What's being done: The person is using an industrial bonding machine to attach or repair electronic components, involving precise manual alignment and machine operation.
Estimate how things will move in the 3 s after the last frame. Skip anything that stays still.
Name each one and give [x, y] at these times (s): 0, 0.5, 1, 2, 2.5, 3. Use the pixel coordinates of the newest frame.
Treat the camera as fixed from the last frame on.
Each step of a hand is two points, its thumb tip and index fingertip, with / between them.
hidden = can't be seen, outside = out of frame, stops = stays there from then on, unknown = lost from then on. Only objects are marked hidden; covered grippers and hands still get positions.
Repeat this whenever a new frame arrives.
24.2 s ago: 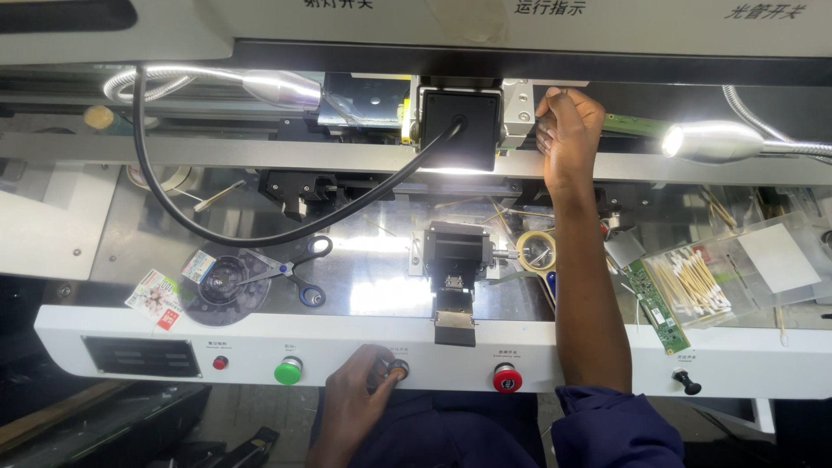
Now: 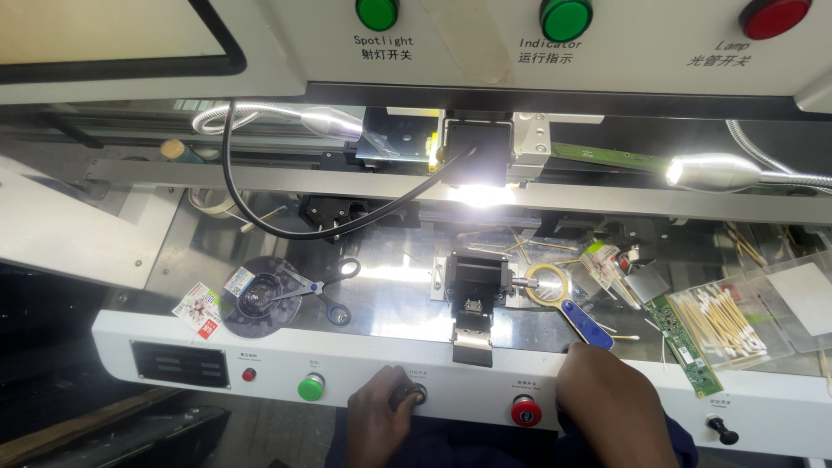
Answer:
left hand: [419, 393]/[405, 395] [411, 362]/[410, 364] [452, 173]/[445, 183] [459, 165]/[452, 172] [473, 163]/[451, 149] [467, 159]/[449, 151]

